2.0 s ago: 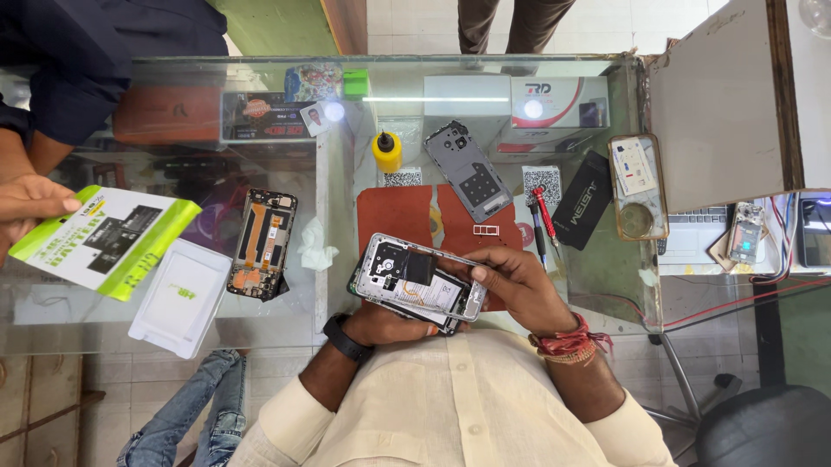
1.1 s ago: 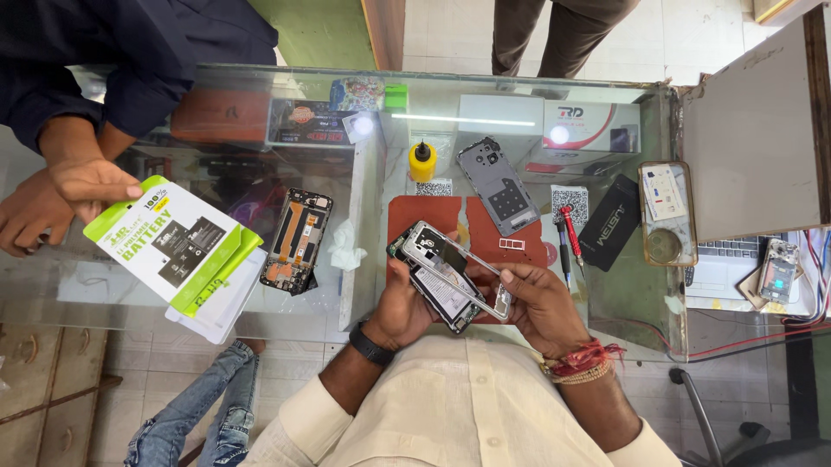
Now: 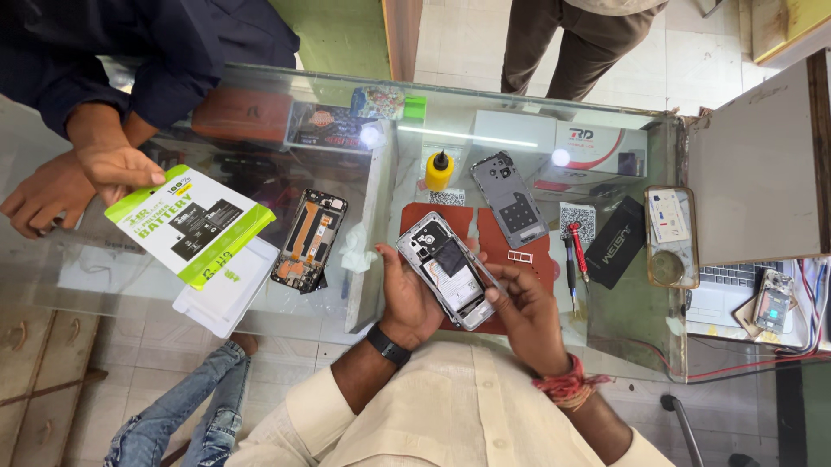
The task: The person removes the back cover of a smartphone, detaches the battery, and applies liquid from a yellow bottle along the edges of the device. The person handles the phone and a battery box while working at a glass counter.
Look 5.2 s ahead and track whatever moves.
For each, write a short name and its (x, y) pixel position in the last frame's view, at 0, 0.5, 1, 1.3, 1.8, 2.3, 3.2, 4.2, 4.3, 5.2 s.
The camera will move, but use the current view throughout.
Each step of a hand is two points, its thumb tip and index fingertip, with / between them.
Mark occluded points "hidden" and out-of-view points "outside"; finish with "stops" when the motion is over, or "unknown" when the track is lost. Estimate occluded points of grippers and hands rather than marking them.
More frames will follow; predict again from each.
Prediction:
smartphone body with exposed battery: (445, 271) (444, 265) (457, 268) (456, 270) (458, 270) (466, 275) (461, 271) (463, 274) stops
silver phone frame: (448, 270) (440, 271) (453, 272) (452, 273) (454, 273) (462, 276) (459, 273) (483, 277) (495, 275) (523, 271)
left hand: (376, 243)/(452, 231) (418, 239)/(451, 232) (441, 244)/(456, 232) (458, 251)/(458, 234) (441, 243)/(453, 231) (455, 263)/(456, 228) (451, 233)/(462, 233) (421, 228)/(461, 223) (424, 228)/(460, 221) (433, 234)/(465, 224)
right hand: (488, 291)/(484, 267) (477, 306)/(481, 273) (480, 272)/(494, 245) (481, 263)/(486, 241) (472, 275)/(470, 249) (478, 243)/(480, 236) (478, 290)/(487, 281) (494, 267)/(496, 263) (492, 265)/(492, 263) (503, 269)/(499, 253)

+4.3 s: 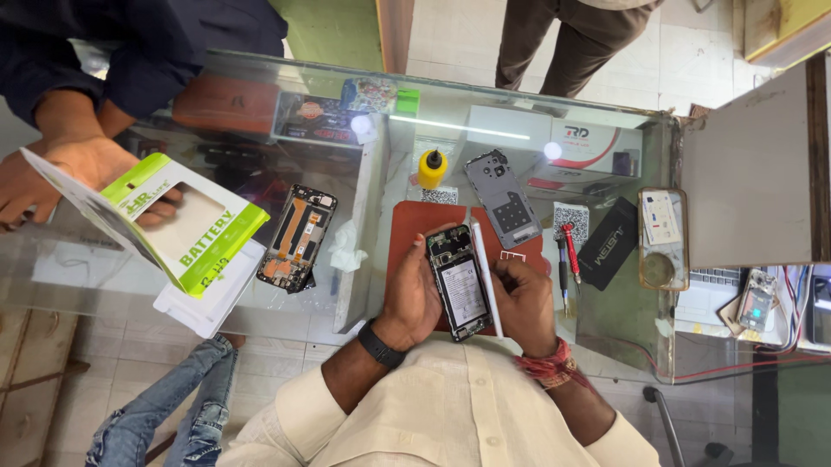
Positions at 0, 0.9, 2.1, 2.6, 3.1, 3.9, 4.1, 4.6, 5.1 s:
smartphone body with exposed battery: (458, 283) (460, 291) (458, 293) (434, 270) (429, 257) (444, 248) (443, 252) (426, 269) (351, 282)
silver phone frame: (487, 279) (517, 273) (562, 264) (572, 248) (536, 237) stops
left hand: (416, 236)/(454, 228) (425, 244)/(459, 233) (446, 277)/(458, 247) (421, 265)/(422, 219) (417, 253)/(419, 206) (432, 247)/(433, 199) (434, 247)/(436, 201) (420, 274)/(411, 227) (345, 297)/(348, 257)
right hand: (485, 273)/(486, 270) (497, 278)/(493, 261) (552, 262)/(547, 257) (597, 255)/(600, 248) (566, 233)/(566, 227) (500, 291)/(491, 275) (489, 296)/(481, 283) (471, 319)/(464, 305) (387, 346)/(385, 332)

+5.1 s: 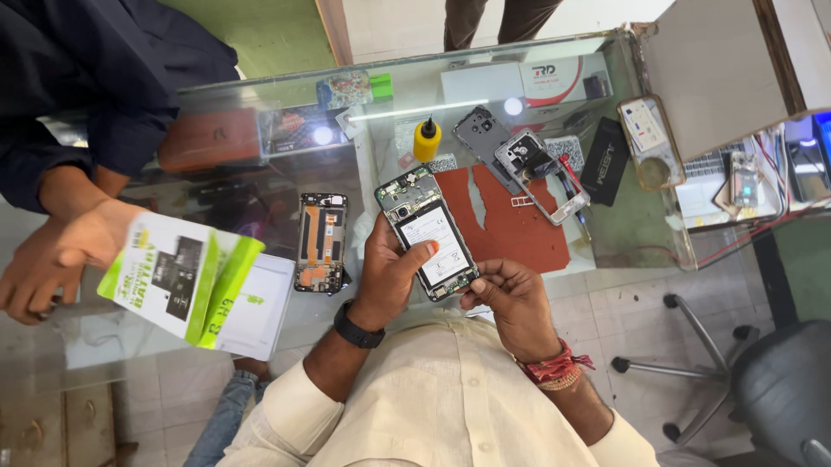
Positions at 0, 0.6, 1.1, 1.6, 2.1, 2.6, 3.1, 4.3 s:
smartphone body with exposed battery: (427, 233) (430, 239) (463, 224) (471, 197) (475, 193) (478, 200) (487, 203) (491, 198)
left hand: (431, 245)/(421, 209) (426, 237)/(428, 212) (460, 221)/(464, 200) (472, 196)/(470, 176) (476, 189)/(476, 172) (481, 198)/(479, 180) (490, 202)/(490, 181) (490, 203)/(492, 183)
right hand: (475, 282)/(468, 272) (468, 283)/(463, 274) (500, 263)/(496, 256) (508, 245)/(501, 236) (509, 240)/(503, 233) (523, 241)/(515, 230) (530, 192)/(525, 182) (517, 166)/(516, 160)

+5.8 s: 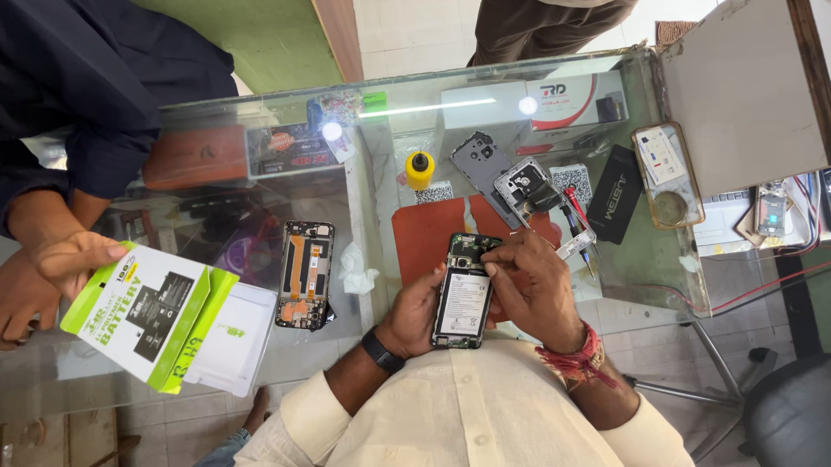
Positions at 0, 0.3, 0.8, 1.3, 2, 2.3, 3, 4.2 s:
smartphone body with exposed battery: (465, 291) (460, 288) (457, 292) (459, 299) (463, 303) (449, 273) (437, 283) (393, 296)
left hand: (439, 260)/(489, 267) (438, 260)/(484, 273) (439, 262)/(477, 285) (438, 271)/(466, 284) (441, 272)/(472, 300) (425, 250)/(470, 245) (413, 265)/(460, 255) (368, 284)/(418, 264)
right hand: (492, 266)/(492, 257) (480, 279)/(476, 269) (469, 284)/(462, 269) (464, 279)/(464, 268) (469, 281)/(470, 276) (513, 270)/(521, 268) outside outside

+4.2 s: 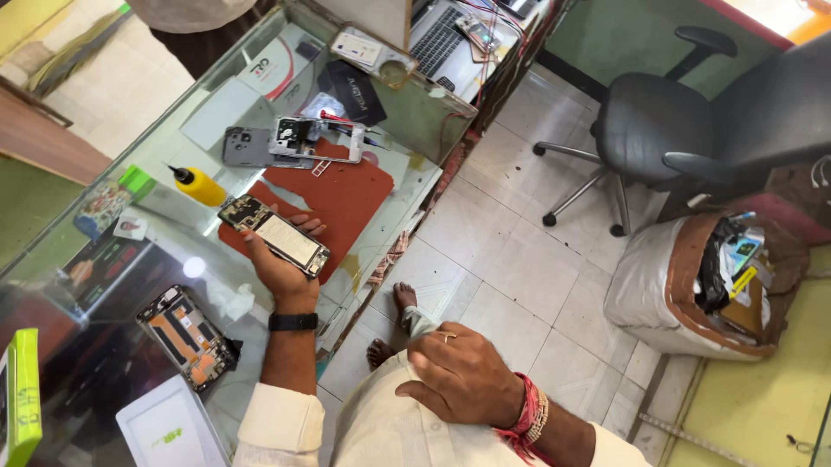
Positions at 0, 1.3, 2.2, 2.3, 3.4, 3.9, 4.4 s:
smartphone body with exposed battery: (275, 236) (339, 175) (296, 196) (293, 195) (259, 220) (255, 220) (273, 212)
left hand: (239, 235)/(274, 203) (297, 187)/(320, 147) (267, 200)/(277, 201) (265, 202)/(274, 202) (180, 229)/(244, 193) (204, 227)/(245, 189) (284, 234)/(267, 193)
right hand: (396, 395)/(401, 349) (368, 214)/(362, 147) (326, 198)/(321, 188) (325, 194)/(320, 184) (295, 249)/(276, 178) (296, 251)/(283, 183) (323, 229)/(293, 164)

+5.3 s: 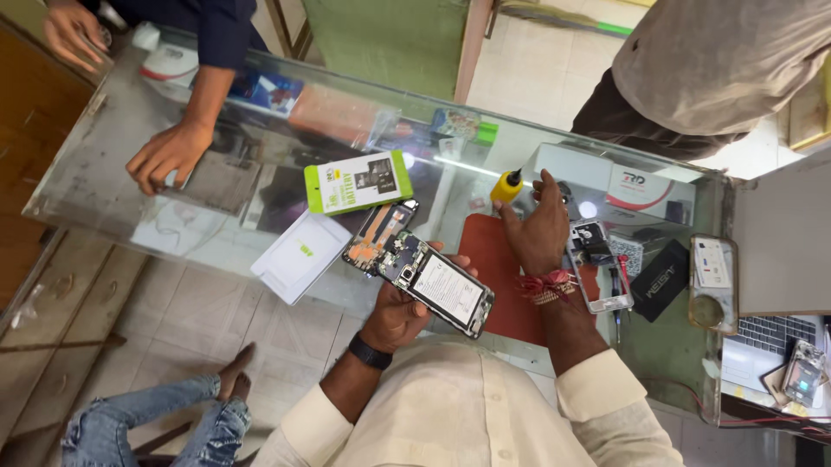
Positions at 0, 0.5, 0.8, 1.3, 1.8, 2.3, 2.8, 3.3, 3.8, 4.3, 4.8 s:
smartphone body with exposed battery: (435, 283) (423, 265) (427, 253) (451, 249) (470, 256) (490, 263) (498, 254) (493, 248) (492, 267) stops
yellow squeeze bottle: (506, 188) (503, 185) (534, 211) (582, 297) (585, 314) (565, 311) (553, 292) (552, 280) (589, 284) stops
left hand: (423, 311)/(440, 244) (409, 285)/(427, 221) (421, 285)/(422, 221) (439, 282)/(449, 216) (474, 261)/(474, 220) (489, 256)/(486, 236) (500, 259)/(497, 241) (495, 254)/(490, 242) (491, 257)/(496, 231) (500, 264)/(505, 239) (497, 266)/(503, 243)
right hand: (496, 205)/(543, 171) (484, 190)/(512, 175) (514, 220)/(542, 206) (562, 297)/(592, 279) (564, 314)/(591, 302) (549, 320)/(586, 298) (543, 301)/(565, 271) (542, 287)/(561, 255) (578, 292)/(597, 268) stops

